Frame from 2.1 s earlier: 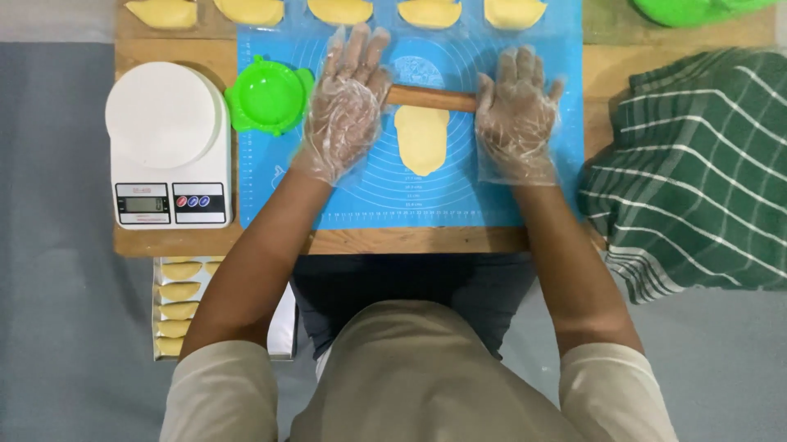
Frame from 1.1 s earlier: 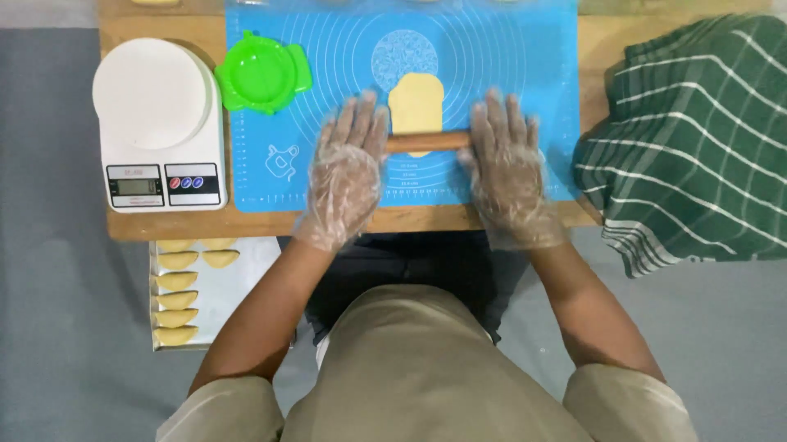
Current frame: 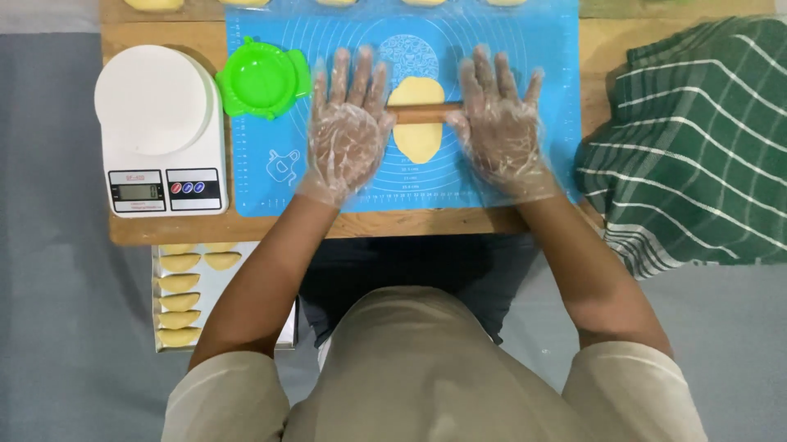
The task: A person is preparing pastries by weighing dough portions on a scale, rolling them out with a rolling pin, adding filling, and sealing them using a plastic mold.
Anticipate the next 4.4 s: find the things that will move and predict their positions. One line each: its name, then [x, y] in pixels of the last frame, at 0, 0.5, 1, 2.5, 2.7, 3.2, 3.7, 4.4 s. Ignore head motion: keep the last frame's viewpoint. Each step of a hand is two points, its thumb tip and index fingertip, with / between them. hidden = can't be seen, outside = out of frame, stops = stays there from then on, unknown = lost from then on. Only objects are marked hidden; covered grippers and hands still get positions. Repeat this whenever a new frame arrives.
wooden rolling pin: [428, 114] [430, 151] [439, 104] [550, 105] [551, 97] [551, 97] [543, 91] [442, 104]
left hand: [395, 106]/[383, 58] [382, 165]/[393, 142] [402, 108]/[389, 68] [427, 88]/[434, 75] [436, 92]/[420, 80] [416, 95]/[419, 96] [374, 105]/[377, 82] [409, 81]/[404, 31]
right hand: [445, 112]/[466, 59] [464, 162]/[465, 130] [457, 117]/[475, 59] [588, 149]/[593, 127] [550, 143]/[559, 123] [440, 138]/[457, 131] [518, 109]/[538, 75] [441, 114]/[458, 77]

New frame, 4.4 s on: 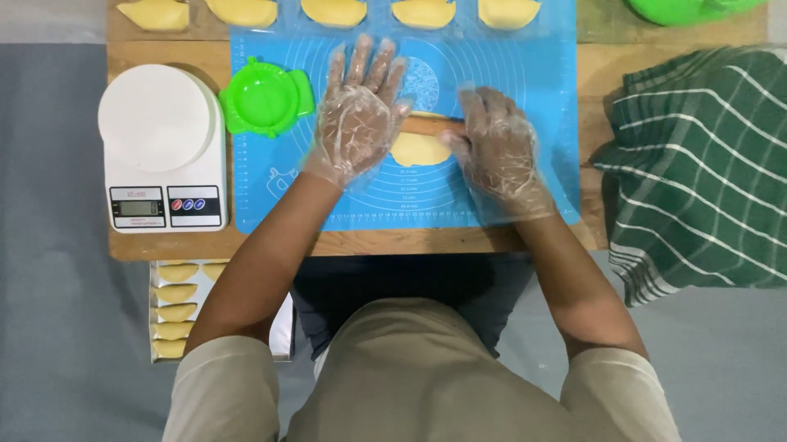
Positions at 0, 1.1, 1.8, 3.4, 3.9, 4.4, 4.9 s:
wooden rolling pin: [443, 126] [454, 133] [443, 184] [437, 169] [454, 138] [445, 175] [437, 143]
left hand: [411, 102]/[406, 53] [418, 127]/[410, 87] [379, 154]/[404, 143] [389, 178]/[390, 152] [389, 119]/[402, 84] [373, 115]/[346, 135] [386, 145]/[384, 108]
right hand: [442, 134]/[460, 98] [471, 143]/[483, 103] [472, 216]/[479, 185] [471, 168]/[476, 155] [473, 167]/[498, 111] [445, 227]/[482, 180] [479, 148]/[474, 129]

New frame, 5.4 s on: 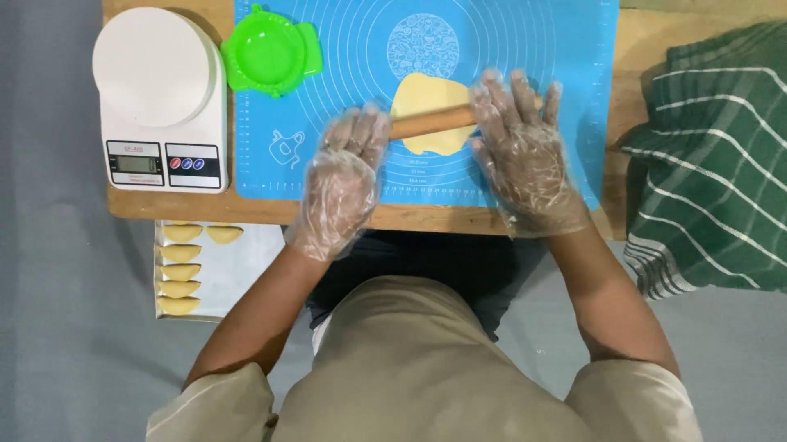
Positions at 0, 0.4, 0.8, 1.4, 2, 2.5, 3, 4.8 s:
wooden rolling pin: [443, 119] [446, 136] [445, 154] [457, 88] [462, 144] [452, 135] [450, 81] [490, 124]
left hand: [367, 152]/[386, 112] [380, 176]/[382, 136] [390, 158]/[380, 100] [418, 93]/[404, 45] [399, 154]/[412, 120] [407, 131]/[403, 71] [398, 41]/outside [437, 115]/[444, 77]
right hand: [476, 135]/[473, 88] [484, 137]/[482, 108] [484, 154]/[481, 136] [480, 49]/[483, 17] [492, 168]/[508, 123] [484, 145]/[496, 107] [479, 41]/[505, 23] [517, 137]/[541, 98]

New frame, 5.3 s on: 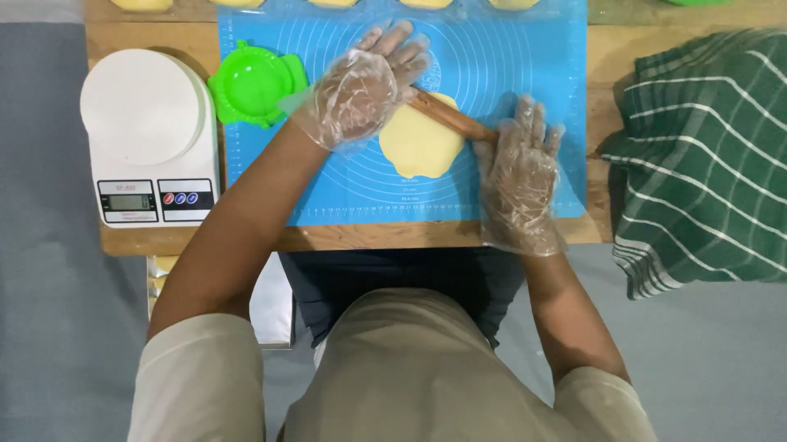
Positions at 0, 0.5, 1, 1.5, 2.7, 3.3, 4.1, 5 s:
wooden rolling pin: [457, 122] [445, 138] [437, 137] [442, 149] [451, 152] [454, 168] [440, 156] [432, 176]
left hand: [376, 49]/[406, 35] [356, 121]/[400, 94] [375, 149]/[369, 100] [389, 196]/[382, 173] [380, 179]/[389, 155] [403, 140]/[411, 105] [393, 146]/[395, 125] [364, 171]/[386, 152]
right hand: [479, 138]/[501, 122] [475, 163]/[478, 130] [473, 133]/[478, 90] [487, 137]/[476, 118] [492, 136]/[484, 120] [471, 207]/[502, 161] [487, 173]/[476, 154] [473, 178]/[458, 160]

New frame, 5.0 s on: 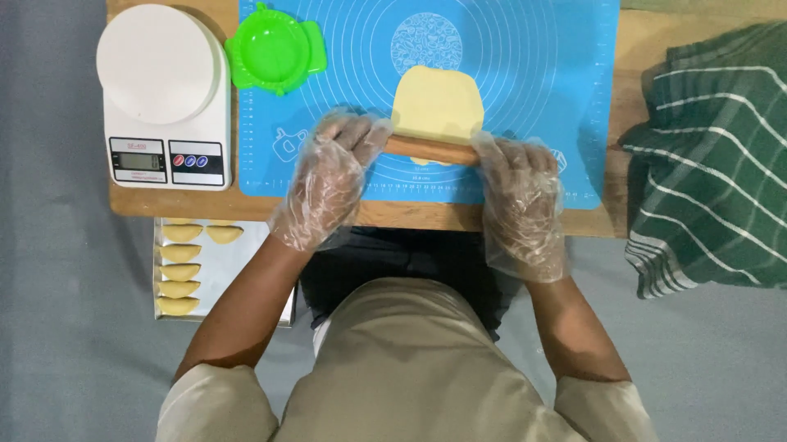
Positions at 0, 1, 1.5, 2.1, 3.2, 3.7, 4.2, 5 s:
wooden rolling pin: [445, 152] [468, 100] [465, 152] [483, 95] [488, 68] [502, 102] [495, 116] [469, 111]
left hand: [376, 143]/[400, 123] [415, 113]/[429, 79] [400, 141]/[414, 120] [455, 49]/outside [424, 74]/[432, 34] [417, 131]/[448, 95] [430, 28]/[441, 14] outside
right hand: [486, 157]/[473, 136] [503, 118]/[503, 58] [500, 170]/[503, 139] [494, 108]/[549, 63] [525, 64]/[527, 27] [528, 123]/[540, 83] [519, 159]/[536, 138] [485, 174]/[485, 136]

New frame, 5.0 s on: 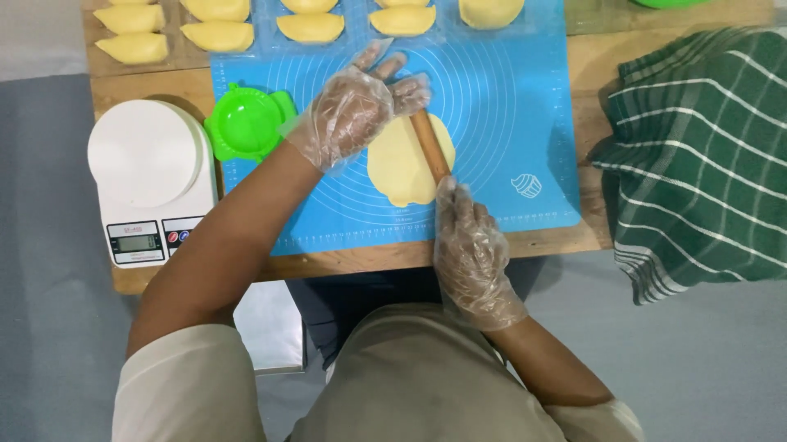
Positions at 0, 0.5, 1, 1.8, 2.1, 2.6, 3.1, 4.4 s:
wooden rolling pin: [434, 155] [429, 162] [423, 170] [429, 164] [427, 155] [427, 159] [419, 159] [435, 175]
left hand: [376, 45]/[394, 54] [373, 49]/[389, 49] [354, 80]/[369, 62] [314, 106]/[334, 83] [311, 139]/[320, 99] [305, 160]/[336, 125] [354, 180]/[358, 141] [401, 228]/[395, 209]
right hand: [458, 213]/[452, 178] [450, 218]/[435, 183] [456, 217]/[441, 183] [468, 192]/[464, 166] [483, 175]/[458, 159] [465, 167]/[466, 152] [464, 154]/[453, 141] [462, 142]/[450, 145]

